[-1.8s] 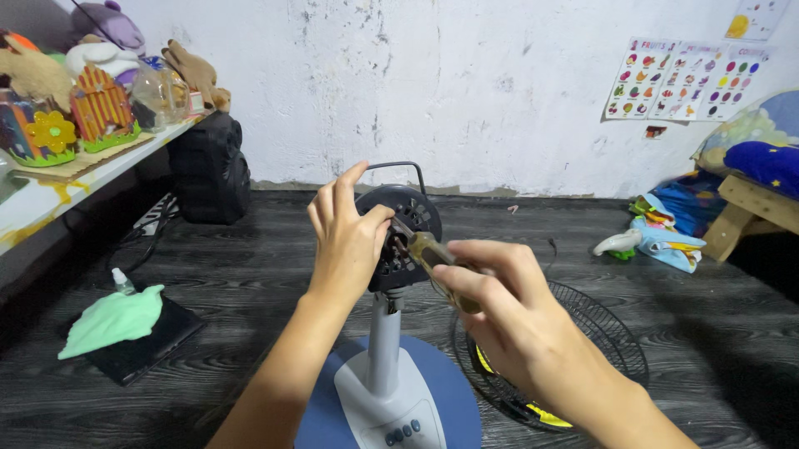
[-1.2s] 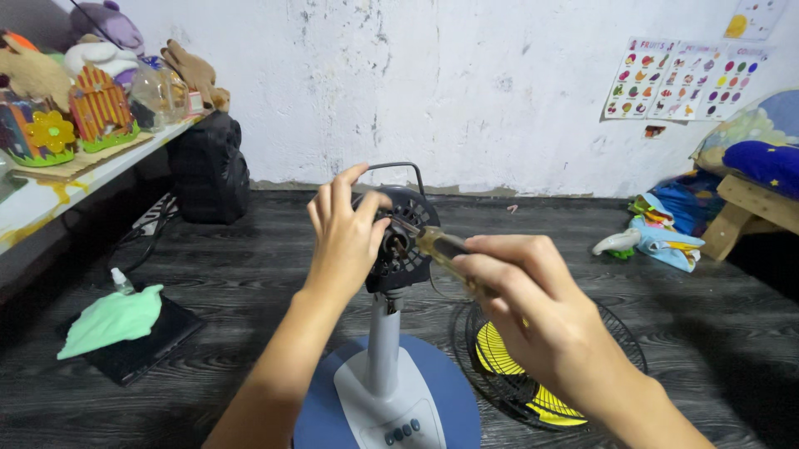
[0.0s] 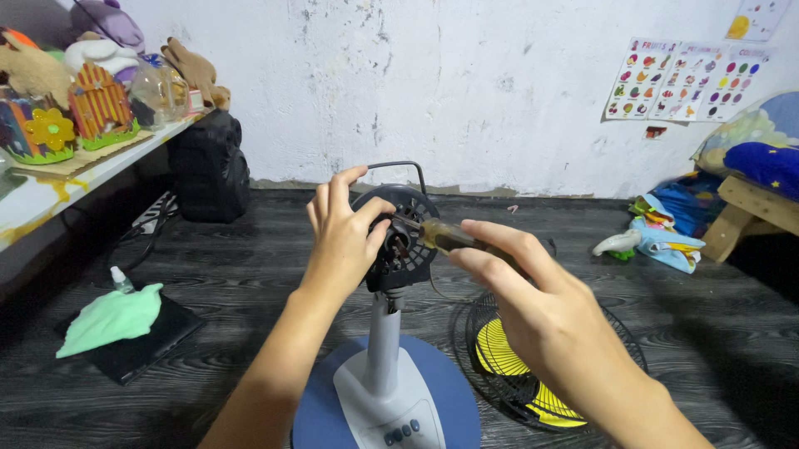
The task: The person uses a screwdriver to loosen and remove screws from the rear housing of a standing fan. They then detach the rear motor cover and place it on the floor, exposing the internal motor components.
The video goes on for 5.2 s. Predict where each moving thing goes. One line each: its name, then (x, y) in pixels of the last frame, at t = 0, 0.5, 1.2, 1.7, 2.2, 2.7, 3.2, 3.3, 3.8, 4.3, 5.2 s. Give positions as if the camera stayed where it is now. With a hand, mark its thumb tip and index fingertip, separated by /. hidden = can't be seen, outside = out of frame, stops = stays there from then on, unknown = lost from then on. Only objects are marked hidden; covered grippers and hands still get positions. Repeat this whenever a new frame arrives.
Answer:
screwdriver with amber and black handle: (447, 237) (441, 241) (451, 247) (473, 244) (476, 241) (470, 236) (463, 238) (463, 238) (462, 240) (439, 243) (440, 255)
right hand: (499, 292)/(460, 255) (470, 291)/(458, 252) (479, 299)/(452, 280) (500, 277)/(493, 258) (505, 272)/(499, 255) (503, 268)/(496, 253) (492, 269)/(486, 256) (494, 269)/(488, 257) (495, 275)/(486, 262) (466, 286)/(459, 254) (468, 295)/(466, 255)

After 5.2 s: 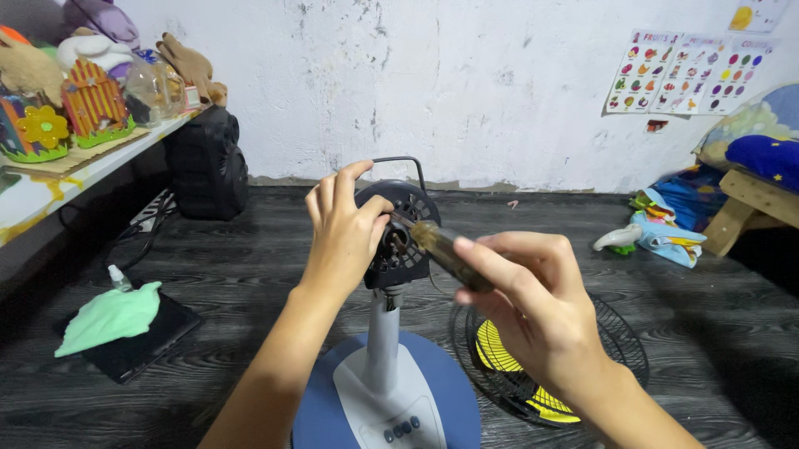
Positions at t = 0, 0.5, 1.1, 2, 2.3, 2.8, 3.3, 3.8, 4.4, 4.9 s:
screwdriver with amber and black handle: (438, 248) (440, 246) (453, 228) (474, 231) (474, 232) (374, 331) (329, 428) (338, 426) (341, 423) (414, 351)
left hand: (391, 221)/(386, 210) (391, 220)/(386, 210) (389, 210)/(381, 202) (389, 214)/(382, 210) (374, 195)/(370, 191) (319, 340)/(323, 339) outside/(290, 446) outside/(286, 444) outside/(273, 438) (313, 302)/(301, 290)
right hand: (466, 288)/(464, 247) (468, 290)/(465, 259) (493, 277)/(483, 252) (518, 259)/(520, 228) (531, 260)/(543, 226) (400, 345)/(400, 314) (340, 432)/(335, 411) (347, 432)/(342, 413) (352, 429)/(348, 409) (441, 336)/(446, 323)

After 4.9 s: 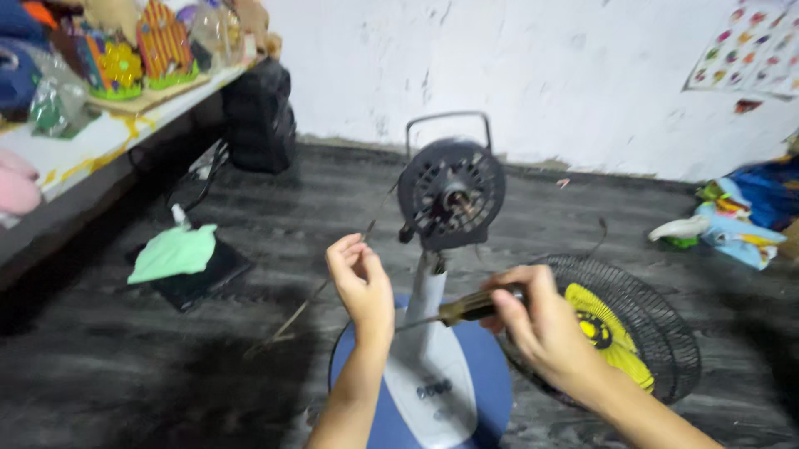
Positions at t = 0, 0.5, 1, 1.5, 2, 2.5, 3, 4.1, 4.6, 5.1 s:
screwdriver with amber and black handle: (468, 308) (555, 234) (563, 234) (565, 247) (561, 249) (561, 265) (510, 303) hidden (345, 356) (344, 374)
black round motor cover with handle: (452, 191) (452, 191) (456, 178) (457, 180) (463, 187) (465, 189) (479, 213) (340, 280) (326, 317) (319, 339)
left hand: (368, 251)/(357, 238) (437, 233)/(438, 219) (450, 233)/(423, 213) (455, 212)/(422, 205) (462, 218)/(437, 199) (455, 220)/(440, 191) (451, 251)/(451, 212) (336, 307)/(335, 286) (325, 346)/(317, 323) (318, 366)/(318, 342)
right hand: (499, 296)/(504, 286) (605, 251)/(600, 222) (605, 258)/(615, 231) (622, 247)/(619, 232) (617, 246)/(615, 231) (619, 246)/(610, 240) (551, 276)/(532, 270) (342, 317)/(349, 314) (324, 355)/(335, 353) (322, 371)/(327, 370)

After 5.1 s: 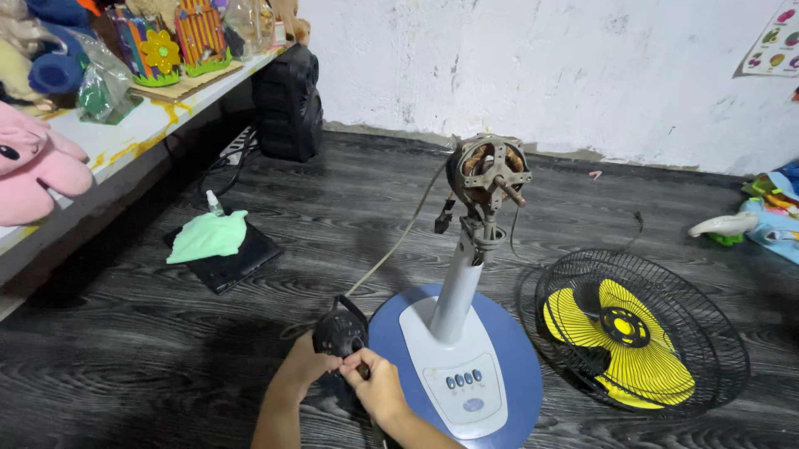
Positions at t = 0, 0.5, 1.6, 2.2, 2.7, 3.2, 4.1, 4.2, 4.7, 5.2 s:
screwdriver with amber and black handle: (365, 372) (380, 439) (373, 434) (383, 434) outside outside (500, 381) (523, 375) (540, 335) (538, 337)
black round motor cover with handle: (340, 335) (344, 360) (346, 355) (329, 357) (276, 386) (288, 398) (270, 385) stops
standing fan body with blue base: (459, 284) (459, 284) (459, 284) (459, 284) (459, 284) (459, 284) (463, 269) (465, 269) (474, 274) (479, 266)
left hand: (339, 363)/(339, 338) (344, 382)/(341, 363) (344, 376)/(338, 362) (327, 364)/(318, 357) (264, 388)/(243, 396) (278, 414)/(246, 442) (470, 274)/(445, 249) (469, 274)/(448, 253) (479, 290)/(452, 271) (473, 269)/(464, 245)
right hand: (343, 368)/(348, 367) (346, 386)/(351, 385) (353, 376)/(374, 372) (363, 372)/(379, 368) (370, 394)/(382, 388) (368, 388)/(375, 383) (465, 323)/(464, 319) (485, 313)/(488, 309) (483, 268)/(503, 243) (494, 273)/(506, 255)

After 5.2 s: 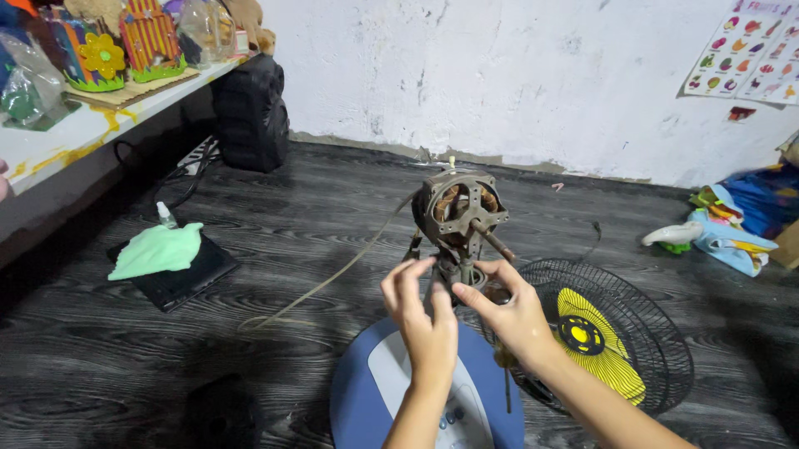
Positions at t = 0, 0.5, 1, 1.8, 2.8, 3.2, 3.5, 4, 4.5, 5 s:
screwdriver with amber and black handle: (503, 355) (505, 355) (529, 357) (536, 351) (523, 370) (520, 367) (522, 357) (524, 358) (494, 405) (512, 370)
standing fan body with blue base: (442, 289) (448, 290) (449, 289) (448, 292) (453, 290) (448, 291) (450, 286) (455, 287) (461, 305) (442, 317)
left hand: (439, 288)/(429, 264) (444, 289)/(447, 278) (448, 279)/(422, 256) (462, 310)/(432, 280) (451, 307)/(440, 291) (454, 305)/(430, 286) (453, 304)/(433, 286) (464, 308)/(441, 294) (454, 307)/(444, 295) (449, 305)/(418, 296)
right hand: (460, 291)/(472, 272) (457, 293)/(472, 269) (462, 286)/(471, 265) (479, 278)/(474, 290) (488, 290)/(480, 292) (491, 296)/(472, 290) (491, 276)/(481, 298) (490, 276)/(483, 297) (458, 312)/(471, 289) (483, 307)/(475, 290)

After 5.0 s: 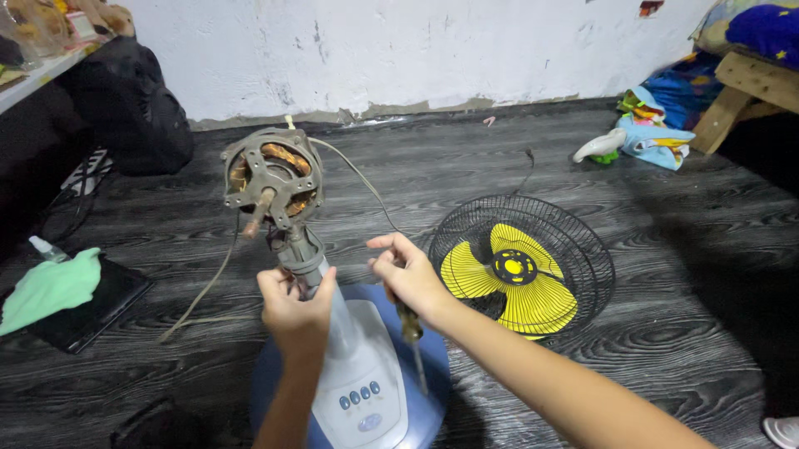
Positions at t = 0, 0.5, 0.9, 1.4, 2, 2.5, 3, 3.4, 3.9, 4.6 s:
screwdriver with amber and black handle: (409, 324) (390, 317) (372, 310) (410, 262) (427, 231) (428, 236) (427, 239) (427, 270) (429, 260) (428, 261)
standing fan body with blue base: (320, 287) (331, 281) (332, 282) (334, 278) (329, 281) (326, 287) stops
left hand: (333, 271)/(297, 268) (335, 282)/(310, 255) (328, 280)/(303, 247) (334, 281)/(305, 255) stops
right hand: (372, 266)/(366, 249) (355, 290)/(347, 249) (351, 310)/(341, 259) (419, 218)/(430, 191) (477, 197)/(475, 197) (477, 198)/(471, 199) (477, 207)/(474, 214) (459, 273)/(458, 272) (465, 249)/(456, 255) (466, 252)/(457, 259)

